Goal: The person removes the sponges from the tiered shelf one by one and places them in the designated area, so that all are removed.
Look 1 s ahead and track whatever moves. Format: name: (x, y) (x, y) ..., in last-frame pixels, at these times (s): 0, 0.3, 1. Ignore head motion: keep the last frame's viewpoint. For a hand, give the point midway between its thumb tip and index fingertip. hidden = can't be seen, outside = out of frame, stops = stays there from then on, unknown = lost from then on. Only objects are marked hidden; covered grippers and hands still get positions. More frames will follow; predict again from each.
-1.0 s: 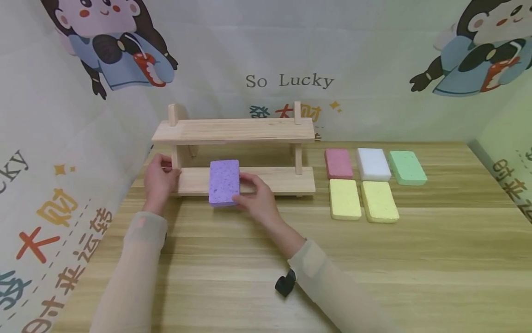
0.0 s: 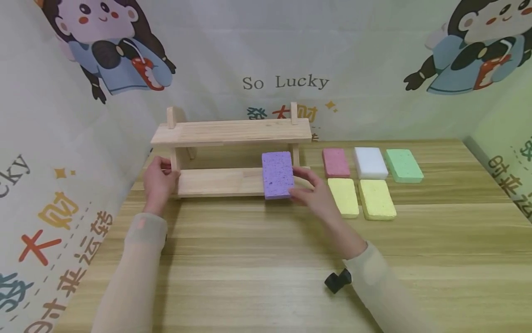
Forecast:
purple sponge: (278, 175) (301, 172) (348, 170)
right hand: (284, 178) (305, 177) (348, 175)

